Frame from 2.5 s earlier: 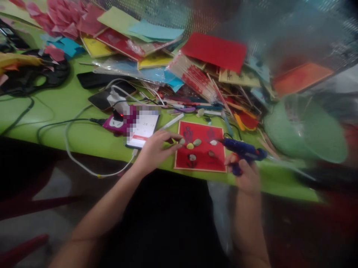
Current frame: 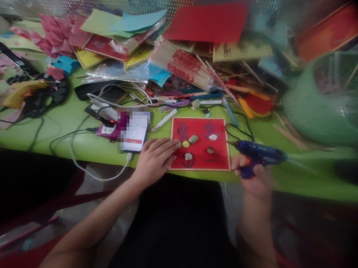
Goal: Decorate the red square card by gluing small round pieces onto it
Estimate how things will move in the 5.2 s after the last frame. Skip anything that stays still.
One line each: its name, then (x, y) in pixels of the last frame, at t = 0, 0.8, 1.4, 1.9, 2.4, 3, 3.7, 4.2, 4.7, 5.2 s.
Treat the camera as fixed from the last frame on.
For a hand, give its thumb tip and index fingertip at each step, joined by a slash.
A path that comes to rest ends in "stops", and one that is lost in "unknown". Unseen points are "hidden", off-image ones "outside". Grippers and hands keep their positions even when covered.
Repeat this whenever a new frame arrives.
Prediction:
blue hot glue gun: (260, 153) (261, 152) (345, 164) (299, 145) (285, 146) stops
small dark gray pebble: (207, 114) (207, 114) (207, 114) (207, 114) (207, 114) (207, 114) (207, 114) (205, 111) (212, 106) (218, 125)
left hand: (173, 156)/(182, 145) (172, 156)/(181, 147) (169, 156)/(177, 146) (170, 163)/(177, 156) (173, 166)/(174, 159) (174, 165)/(173, 160) (170, 150)/(173, 144) (168, 149)/(169, 141) (169, 149)/(170, 142) (196, 132)/(204, 122)
right hand: (258, 165)/(243, 165) (262, 166)/(245, 165) (341, 175)/(318, 172) (302, 145)/(287, 155) (312, 154)/(308, 160) (265, 150)/(265, 152) (243, 141)/(240, 141) (210, 111)/(202, 109) (211, 105)/(210, 103) (216, 121)/(217, 117)

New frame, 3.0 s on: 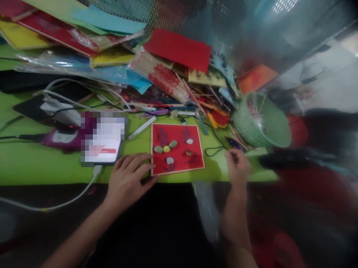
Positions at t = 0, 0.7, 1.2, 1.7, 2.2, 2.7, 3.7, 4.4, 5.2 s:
small dark gray pebble: (183, 121) (183, 121) (182, 120) (188, 117) (196, 134) (195, 148) (191, 111) (189, 114) (188, 114)
left hand: (155, 173)/(154, 168) (151, 158)/(154, 152) (148, 157)/(150, 149) (150, 156)/(150, 149) (181, 139)/(186, 131) (196, 152)/(194, 147) (194, 110)/(189, 114) (193, 111)/(187, 114) (187, 113)/(187, 117)
right hand: (227, 152)/(227, 154) (213, 146)/(211, 146) (186, 121)/(180, 119) (188, 116)/(187, 115) (196, 131)/(196, 127) (197, 148)/(195, 145) (193, 113)/(189, 111) (192, 116)/(187, 114) (188, 117)/(188, 120)

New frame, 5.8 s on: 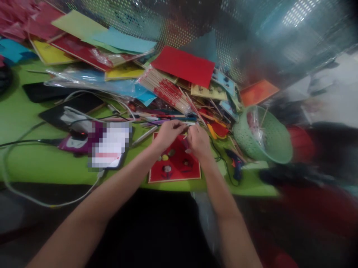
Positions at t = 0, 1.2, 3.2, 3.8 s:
right hand: (189, 131)/(188, 134) (193, 129)/(193, 136) (114, 166)/(111, 160) (186, 121)/(183, 119)

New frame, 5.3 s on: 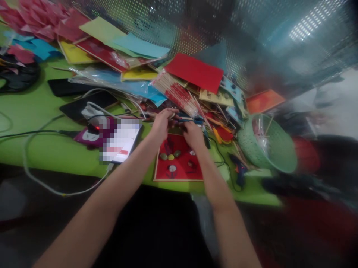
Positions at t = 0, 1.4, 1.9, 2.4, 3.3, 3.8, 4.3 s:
left hand: (173, 114)/(177, 111) (186, 125)/(189, 127) (187, 125)/(188, 129) (189, 125)/(189, 128) (191, 123)/(191, 126) (188, 123)/(186, 126) (186, 130)/(188, 131)
right hand: (184, 130)/(180, 126) (192, 122)/(192, 128) (193, 125)/(192, 131) (195, 125)/(193, 131) (195, 125)/(195, 130) (216, 129)/(216, 134) unknown

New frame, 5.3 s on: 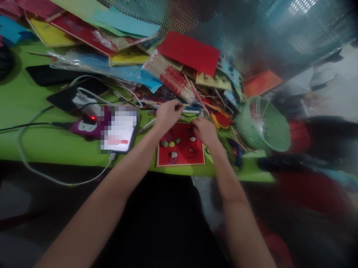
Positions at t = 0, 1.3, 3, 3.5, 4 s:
left hand: (182, 108)/(182, 109) (180, 114)/(182, 114) (186, 115)/(183, 119) stops
right hand: (196, 127)/(191, 125) (200, 153)/(203, 155) (248, 125)/(248, 126) (249, 124)/(248, 125) unknown

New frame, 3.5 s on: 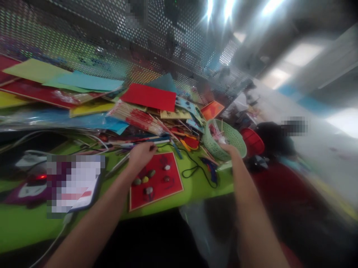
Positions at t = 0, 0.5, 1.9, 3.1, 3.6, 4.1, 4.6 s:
left hand: (156, 147)/(154, 151) (154, 147)/(154, 148) (147, 151)/(147, 146) (148, 155)/(151, 156) (172, 190)/(172, 186) (160, 147)/(159, 146) (160, 147)/(157, 144)

